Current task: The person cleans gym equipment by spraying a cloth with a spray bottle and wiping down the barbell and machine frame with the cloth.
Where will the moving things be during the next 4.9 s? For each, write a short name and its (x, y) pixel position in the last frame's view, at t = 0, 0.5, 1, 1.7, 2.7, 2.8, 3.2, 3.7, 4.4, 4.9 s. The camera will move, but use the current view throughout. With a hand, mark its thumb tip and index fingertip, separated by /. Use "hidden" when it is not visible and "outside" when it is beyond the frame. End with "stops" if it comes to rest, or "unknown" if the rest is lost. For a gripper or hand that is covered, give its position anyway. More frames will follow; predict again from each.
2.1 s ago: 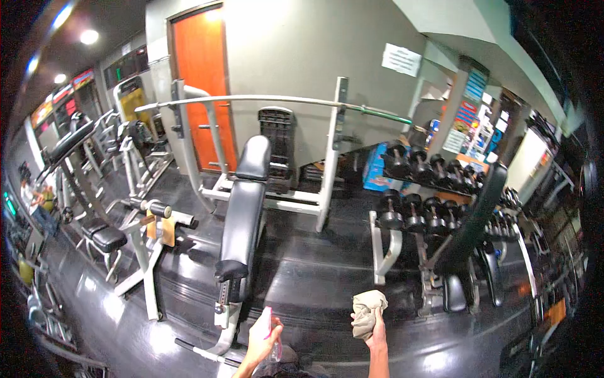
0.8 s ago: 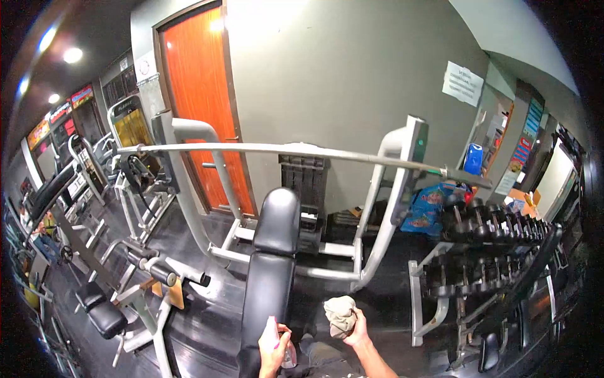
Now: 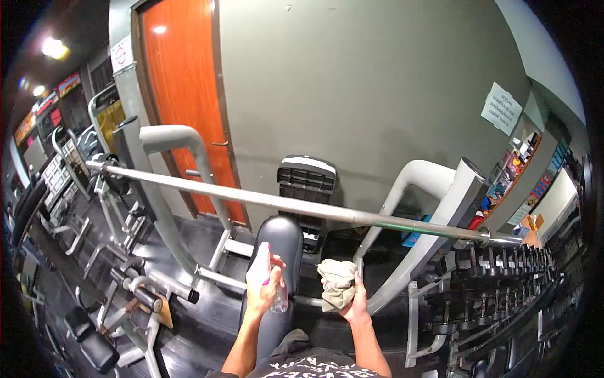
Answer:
spray bottle with pink nozzle: (270, 276) (288, 252) (321, 267) (276, 286) (275, 296) (271, 297) (273, 294) (269, 286) (253, 291) (266, 281)
beige cleaning cloth: (337, 283) (339, 266) (353, 274) (283, 202) (304, 196) (274, 193) (317, 198) (356, 231) (295, 214) (355, 254)
left hand: (280, 267)/(275, 245) (304, 249)/(300, 246) (339, 267)/(336, 261) (290, 286)/(289, 275) (287, 293)/(285, 279) (284, 295)/(281, 277) (284, 289)/(281, 280) (280, 281)/(278, 272) (263, 283)/(260, 275) (278, 277)/(276, 266)
right hand: (360, 268)/(334, 265) (360, 251)/(336, 248) (373, 263)/(355, 256) (269, 212)/(261, 198) (297, 199)/(296, 186) (264, 195)/(264, 185) (324, 204)/(318, 190) (357, 241)/(354, 232) (314, 205)/(294, 200) (360, 252)/(356, 242)

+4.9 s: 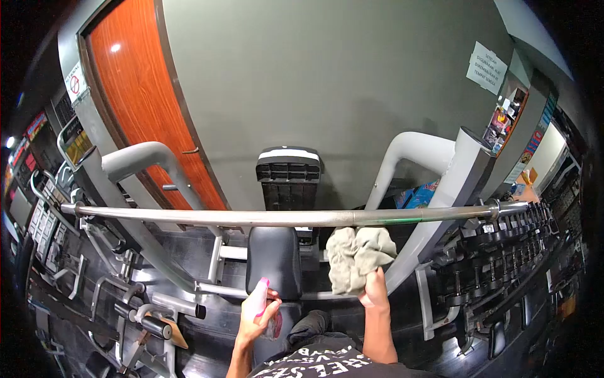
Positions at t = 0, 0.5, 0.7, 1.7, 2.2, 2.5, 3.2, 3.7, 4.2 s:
spray bottle with pink nozzle: (265, 306) (261, 303) (256, 304) (256, 305) (265, 304) (268, 304) (270, 311) (284, 319) (289, 323)
beige cleaning cloth: (359, 257) (306, 220) (307, 214) (270, 214) (359, 203) (257, 206) (359, 192) (332, 191) (330, 218)
left hand: (277, 300)/(273, 287) (271, 297)/(268, 287) (268, 297)/(264, 285) (265, 299)/(262, 288) (278, 300)/(274, 283) (281, 301)/(278, 289) (283, 307)/(280, 297) (298, 313)/(293, 302) (303, 316)/(298, 306)
right hand: (364, 255)/(358, 242) (319, 224)/(311, 203) (309, 231)/(307, 202) (284, 223)/(271, 212) (370, 201)/(368, 190) (268, 212)/(277, 202) (372, 198)/(367, 186) (341, 179)/(332, 152) (330, 232)/(321, 201)

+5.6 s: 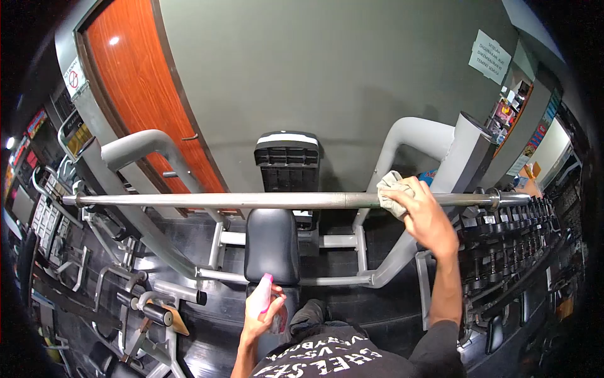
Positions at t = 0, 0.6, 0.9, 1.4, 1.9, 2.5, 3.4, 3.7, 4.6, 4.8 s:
spray bottle with pink nozzle: (270, 301) (269, 297) (264, 306) (301, 296) (289, 307) (287, 313) (304, 312) (305, 314) (291, 322) (291, 321)
beige cleaning cloth: (394, 193) (328, 227) (289, 219) (409, 231) (389, 191) (331, 185) (300, 247) (428, 212) (413, 216) (361, 216)
left hand: (283, 296)/(278, 284) (279, 291)/(276, 281) (273, 298)/(268, 288) (314, 292)/(313, 282) (300, 299)/(296, 291) (299, 305)/(293, 296) (316, 304)/(312, 296) (315, 306)/(312, 298) (303, 316)/(300, 307) (302, 315)/(298, 307)
right hand: (407, 212)/(387, 192) (347, 217)/(332, 207) (307, 206)/(287, 195) (427, 233)/(420, 218) (374, 202)/(384, 181) (338, 198)/(338, 173) (316, 232)/(313, 221) (426, 221)/(431, 202) (428, 219)/(423, 205) (359, 221)/(362, 213)

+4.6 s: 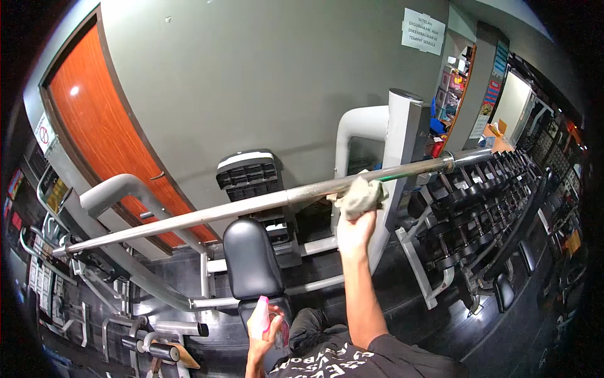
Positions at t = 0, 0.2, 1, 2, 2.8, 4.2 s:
spray bottle with pink nozzle: (270, 320) (270, 319) (267, 327) (262, 319) (260, 309) (263, 303)
beige cleaning cloth: (360, 197) (309, 209) (331, 174) (339, 210) (249, 236) (323, 200)
left hand: (280, 312)/(275, 305) (278, 312)/(273, 305) (272, 318)/(266, 307) (269, 312)/(264, 303) (265, 301)/(261, 292) (270, 296)/(264, 287)
right hand: (375, 195)/(367, 184) (308, 214)/(309, 206) (327, 162)/(327, 160) (361, 205)/(350, 202) (260, 215)/(250, 217) (348, 192)/(332, 186)

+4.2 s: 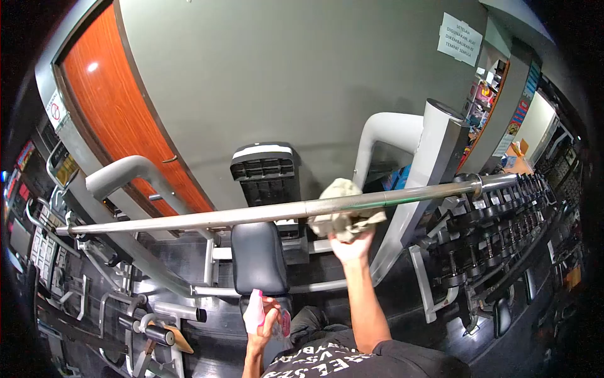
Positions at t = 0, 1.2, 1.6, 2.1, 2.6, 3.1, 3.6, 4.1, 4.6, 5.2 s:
spray bottle with pink nozzle: (267, 314) (276, 315) (280, 314) (287, 313) (292, 314) (296, 309) (291, 316) (285, 325) (284, 327) (279, 329)
beige cleaning cloth: (343, 214) (362, 196) (284, 228) (355, 208) (407, 206) (313, 252) (441, 194) (312, 241) (443, 178) (346, 214)
left hand: (275, 307)/(269, 297) (283, 307)/(278, 298) (290, 307)/(285, 298) (298, 306)/(294, 297) (306, 308)/(302, 299) (312, 306)/(306, 296) (303, 310)/(301, 301) (298, 320)/(294, 311) (297, 323)/(294, 314) (290, 325)/(287, 314)
right hand: (371, 207)/(355, 200) (352, 212)/(358, 189) (288, 245)/(285, 225) (344, 233)/(341, 211) (404, 210)/(414, 194) (319, 249)/(313, 235) (433, 201)/(437, 183) (314, 244)/(315, 227) (429, 181)/(432, 169) (349, 217)/(348, 206)

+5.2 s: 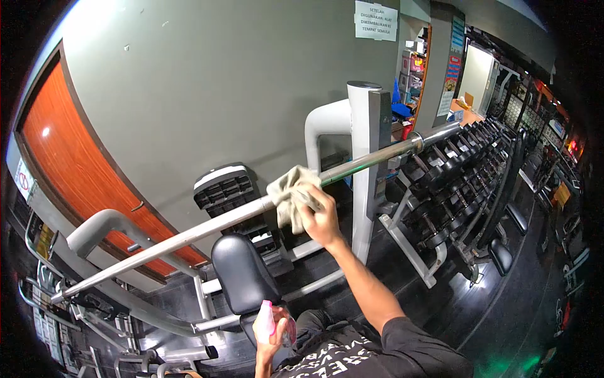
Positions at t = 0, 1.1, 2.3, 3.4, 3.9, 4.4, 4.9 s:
spray bottle with pink nozzle: (277, 323) (269, 321) (285, 307) (273, 311) (286, 305) (278, 312) (278, 319)
beige cleaning cloth: (294, 196) (331, 192) (325, 210) (364, 162) (333, 202) (333, 164) (369, 148)
left hand: (284, 317)/(279, 308) (276, 314)/(271, 305) (294, 299)/(289, 291) (280, 302)/(273, 295) (297, 298)/(292, 291) (287, 303)/(282, 298) (288, 310)/(282, 304)
right hand: (298, 196)/(294, 188) (337, 185)/(341, 175) (331, 204)/(328, 192) (361, 173)/(371, 147) (341, 207)/(339, 188) (343, 173)/(337, 154) (368, 157)/(362, 143)

